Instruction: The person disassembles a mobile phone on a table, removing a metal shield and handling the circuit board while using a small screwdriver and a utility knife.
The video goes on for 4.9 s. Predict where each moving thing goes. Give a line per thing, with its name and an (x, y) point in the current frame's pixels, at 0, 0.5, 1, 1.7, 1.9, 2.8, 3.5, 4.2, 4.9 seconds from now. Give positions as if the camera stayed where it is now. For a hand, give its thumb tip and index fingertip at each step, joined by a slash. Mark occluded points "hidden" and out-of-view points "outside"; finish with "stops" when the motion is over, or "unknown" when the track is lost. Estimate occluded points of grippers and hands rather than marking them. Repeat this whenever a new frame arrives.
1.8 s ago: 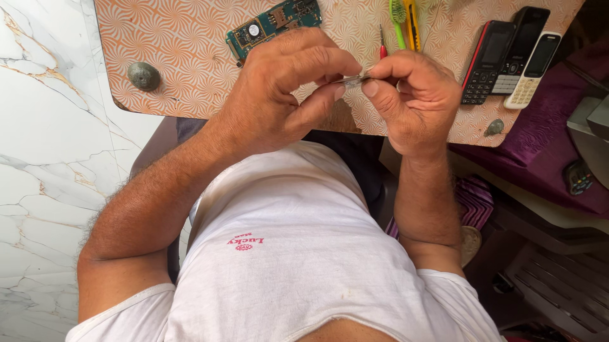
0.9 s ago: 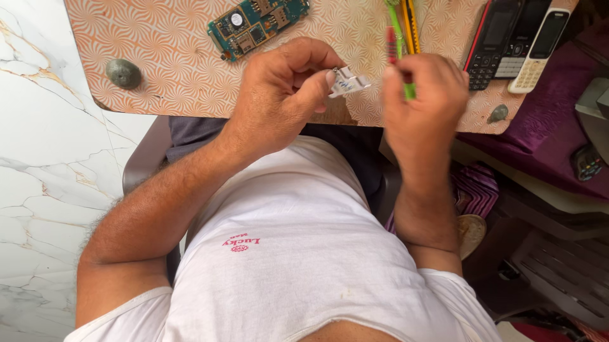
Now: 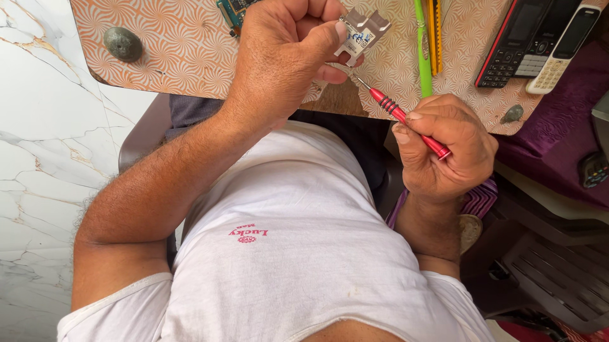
small red screwdriver: (400, 115) (411, 88) (399, 76) (391, 74) (387, 69) (382, 60) (375, 66) (379, 71) (381, 56)
left hand: (340, 27)/(347, 23) (348, 37)/(346, 24) (349, 37)/(346, 29) (352, 40)/(346, 33) (353, 39)/(346, 34) (349, 39)/(347, 31) (349, 40)/(343, 32) (352, 43)/(346, 35) (353, 40)/(346, 32)
right hand: (399, 122)/(421, 120) (411, 99)/(423, 94) (398, 89)/(409, 87) (390, 86)/(400, 88) (386, 83)/(397, 83) (386, 65)/(401, 59) (382, 65)/(389, 58) (383, 64)/(402, 48) (384, 65)/(402, 51)

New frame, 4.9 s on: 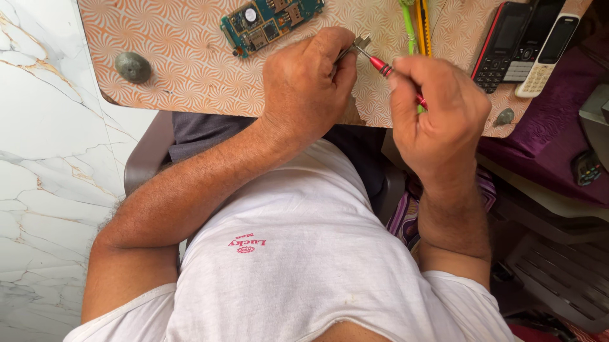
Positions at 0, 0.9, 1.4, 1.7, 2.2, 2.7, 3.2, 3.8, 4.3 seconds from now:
silver metal shield with label: (358, 45) (359, 43) (357, 47) (355, 48) (361, 46) (357, 63) (364, 66) (371, 49) (369, 52)
small red screwdriver: (387, 71) (392, 76) (394, 68) (403, 68) (380, 65) (379, 59) (384, 56) (400, 67) (396, 90)
left hand: (355, 51)/(348, 44) (355, 51)/(349, 43) (358, 51)/(350, 44) (352, 58)/(351, 42) (354, 63)/(351, 17) (349, 80)/(353, 27) (357, 69)/(354, 31) (358, 59)/(362, 34) (358, 57)/(359, 47)
right hand: (385, 75)/(403, 62) (384, 79)/(398, 64) (390, 69)/(400, 60) (376, 66)/(389, 59) (361, 49)/(373, 52) (372, 54)/(376, 59) (383, 52)/(383, 57) (392, 76)/(409, 53) (389, 93)/(406, 92)

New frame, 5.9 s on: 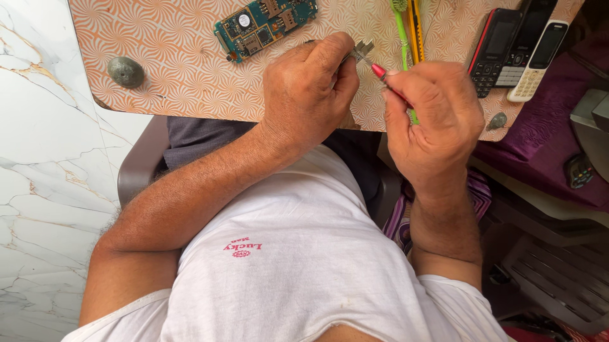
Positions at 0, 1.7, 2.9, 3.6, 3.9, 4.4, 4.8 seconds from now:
silver metal shield with label: (361, 49) (364, 20) (334, 41) (330, 54) (330, 53) (349, 70) (348, 67)
small red screwdriver: (384, 77) (384, 86) (380, 112) (382, 106) (385, 109) (419, 64) (390, 41)
left hand: (352, 58)/(349, 51) (349, 5)/(346, 23) (333, 53)/(321, 32) (337, 66)/(326, 44) (336, 59)/(326, 53) (351, 80)/(327, 68) (345, 83)/(345, 66)
right hand: (385, 81)/(397, 72) (381, 91)/(390, 77) (374, 114)/(391, 109) (375, 105)/(389, 103) (378, 108)/(393, 107) (394, 76)/(405, 46) (377, 55)/(378, 65)

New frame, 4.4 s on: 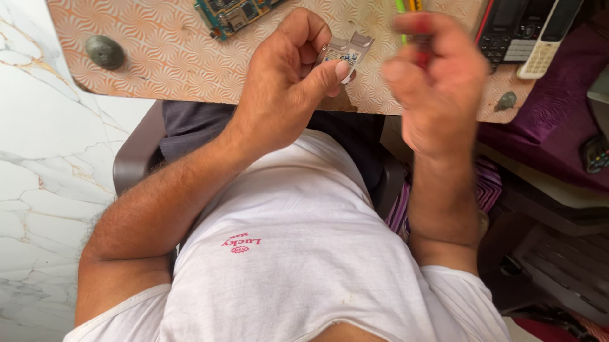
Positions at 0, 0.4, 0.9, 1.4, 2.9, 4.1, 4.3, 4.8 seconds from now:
silver metal shield with label: (346, 54) (346, 51) (341, 43) (329, 31) (324, 40) (316, 25) (309, 16) (326, 27)
small red screwdriver: (420, 46) (389, 22) (402, 12) (393, 104) (374, 82) (367, 53) (360, 49) (373, 61)
left hand: (349, 64)/(324, 53) (343, 69)/(343, 51) (344, 63)/(343, 47) (337, 48)/(335, 42) (335, 54)/(326, 51) (327, 37)/(317, 38) (320, 28)/(314, 17) (341, 38)/(343, 29)
right hand: (393, 60)/(406, 27) (375, 37)/(376, 49) (398, 36)/(386, 20) (388, 107)/(403, 100) (369, 88)/(385, 83) (357, 75)/(380, 54) (356, 68)/(376, 44) (365, 69)/(381, 58)

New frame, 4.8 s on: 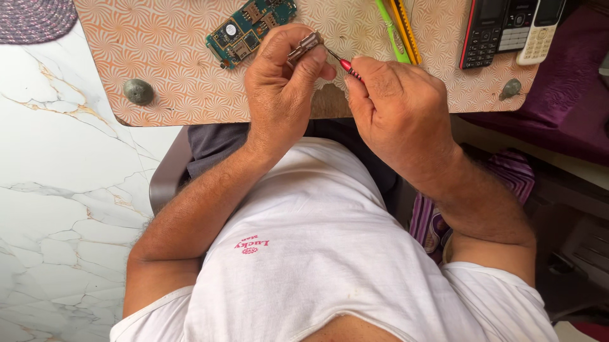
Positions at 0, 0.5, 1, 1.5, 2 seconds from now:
silver metal shield with label: (304, 47) (303, 44) (303, 41) (293, 64) (270, 104)
small red screwdriver: (352, 70) (344, 71) (338, 67) (374, 91) (276, 42)
left hand: (319, 54)/(321, 46) (316, 52)/(322, 50) (315, 49)/(322, 45) (299, 77)/(302, 73) (273, 114)/(258, 90)
right hand: (347, 79)/(358, 67) (340, 80)/(357, 75) (339, 81)/(342, 71) (376, 97)/(382, 93) (276, 62)/(270, 25)

